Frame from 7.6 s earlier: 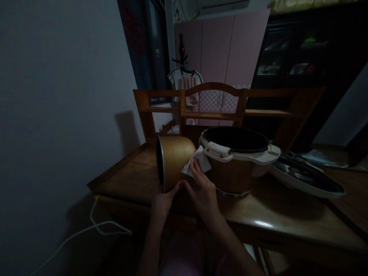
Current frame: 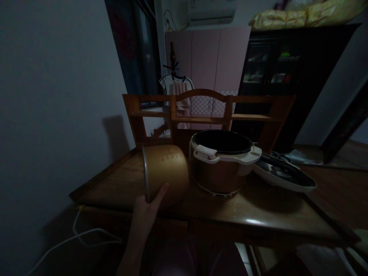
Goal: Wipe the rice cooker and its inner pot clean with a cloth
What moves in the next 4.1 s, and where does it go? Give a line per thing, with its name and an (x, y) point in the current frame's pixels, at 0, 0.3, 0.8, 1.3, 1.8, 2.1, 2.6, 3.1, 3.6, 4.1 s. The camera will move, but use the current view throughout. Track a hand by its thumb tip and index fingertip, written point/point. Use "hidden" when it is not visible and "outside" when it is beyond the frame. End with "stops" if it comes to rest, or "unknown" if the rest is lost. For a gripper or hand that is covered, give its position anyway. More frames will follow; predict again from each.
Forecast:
golden inner pot: (165, 176) (169, 182) (165, 186) stops
white wiping cloth: hidden hidden (194, 171) (195, 174) (195, 179) (194, 181) (194, 183) (197, 190) (202, 200) (201, 184)
left hand: (168, 185)/(164, 187) (172, 203)/(170, 203) (182, 219)/(182, 218) (188, 220)/(187, 208) (187, 221)/(186, 212) (186, 220)/(185, 213) (186, 221)/(185, 213) (186, 218)/(183, 213) (186, 217)/(183, 213) (182, 219)/(185, 211)

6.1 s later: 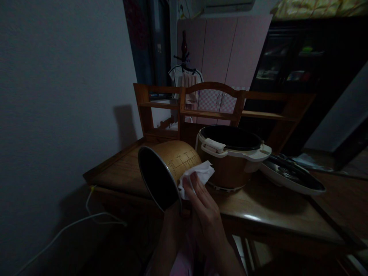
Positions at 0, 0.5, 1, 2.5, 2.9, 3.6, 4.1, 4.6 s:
golden inner pot: hidden (169, 172) (171, 172) (173, 175) (172, 165) (172, 171) stops
white wiping cloth: (196, 177) (198, 190) (199, 194) (206, 183) (206, 183) (200, 167) (201, 174) (208, 180)
right hand: (197, 203)/(186, 181) (197, 222)/(189, 200) (197, 222)/(187, 205) (206, 203)/(202, 185) (206, 199)/(202, 183) (201, 183)/(199, 162) (206, 193)/(198, 176) (211, 194)/(207, 181)

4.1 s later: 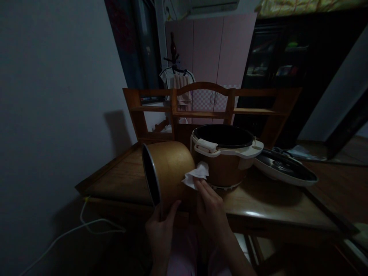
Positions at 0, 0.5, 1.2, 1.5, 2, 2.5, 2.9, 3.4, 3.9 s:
white wiping cloth: (196, 176) (203, 181) (178, 158) (178, 160) (181, 168) (182, 169) (184, 175) stops
right hand: (202, 194)/(193, 177) (207, 195)/(202, 182) (191, 174)/(169, 158) (192, 179)/(172, 159) (192, 191)/(176, 172) (194, 193)/(177, 174) (196, 202)/(179, 182) (182, 201)/(180, 181) (185, 179)/(180, 172)

